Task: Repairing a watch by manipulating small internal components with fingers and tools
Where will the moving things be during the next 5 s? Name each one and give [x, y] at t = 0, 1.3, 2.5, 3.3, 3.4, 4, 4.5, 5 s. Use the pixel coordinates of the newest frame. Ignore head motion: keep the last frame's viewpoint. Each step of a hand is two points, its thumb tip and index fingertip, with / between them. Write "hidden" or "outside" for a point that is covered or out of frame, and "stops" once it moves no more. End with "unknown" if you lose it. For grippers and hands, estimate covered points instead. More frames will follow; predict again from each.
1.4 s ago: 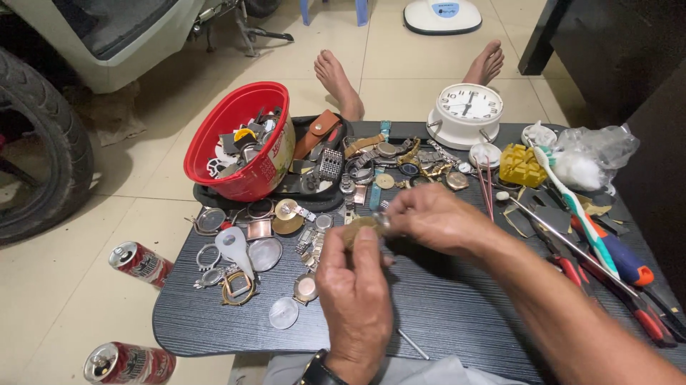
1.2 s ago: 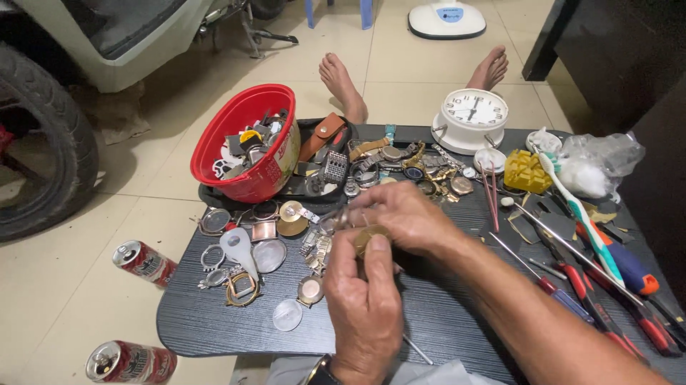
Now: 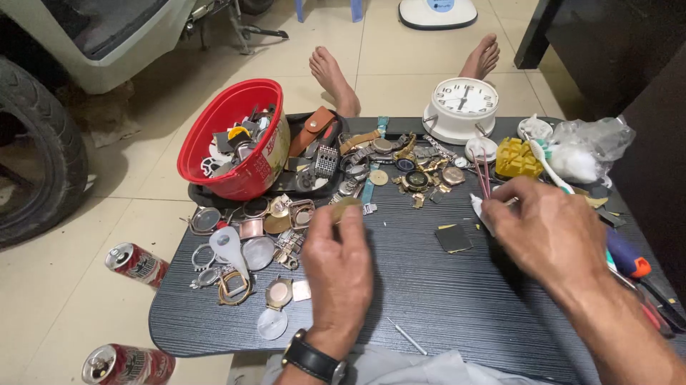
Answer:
round gold watch dial: [345, 210] [428, 212] [438, 220] [440, 217] [439, 218] [433, 213] stops
left hand: [355, 213]/[358, 205] [428, 215]/[431, 206] [434, 222]/[438, 215] [435, 218]/[436, 209] [434, 219]/[437, 210] [429, 214]/[434, 206] [431, 213]/[436, 205] [422, 201]/[436, 198]
right hand: [492, 204]/[502, 206] [459, 228]/[452, 239] [462, 235]/[462, 247] [457, 233]/[461, 250] [463, 230]/[463, 245] [454, 233]/[450, 247] [453, 227]/[449, 242] [447, 219]/[445, 231]

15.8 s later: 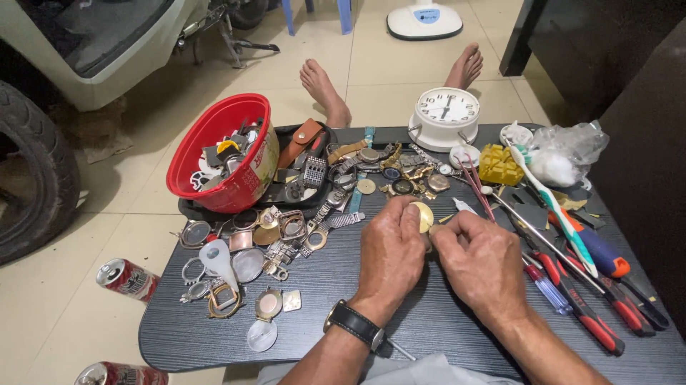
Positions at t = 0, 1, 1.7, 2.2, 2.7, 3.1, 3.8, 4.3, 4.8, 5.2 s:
left hand: [412, 211]/[419, 205] [424, 220]/[425, 221] [422, 224]/[425, 221] [419, 222]/[431, 219] [417, 217]/[428, 213] [415, 217]/[425, 212] [416, 216]/[430, 211] [421, 222]/[430, 216] [419, 218]/[433, 215] [418, 217]/[431, 213]

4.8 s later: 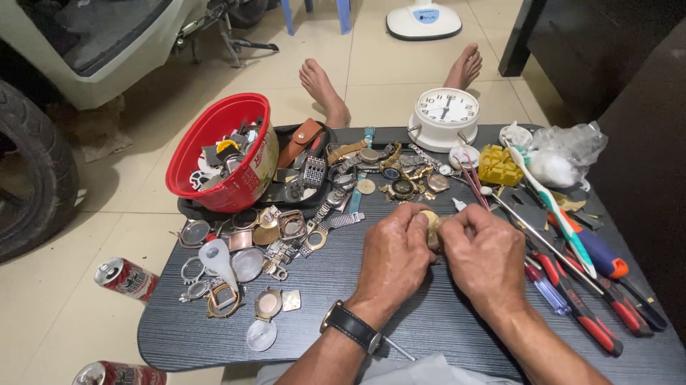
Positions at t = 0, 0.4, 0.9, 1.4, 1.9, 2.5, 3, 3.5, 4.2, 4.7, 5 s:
right hand: [448, 226]/[448, 237] [443, 230]/[442, 240] [442, 229]/[444, 243] [445, 230]/[445, 241] [444, 231]/[443, 245] [441, 233]/[443, 251] [439, 238]/[438, 248] [439, 237]/[442, 249] [444, 234]/[444, 251] stops

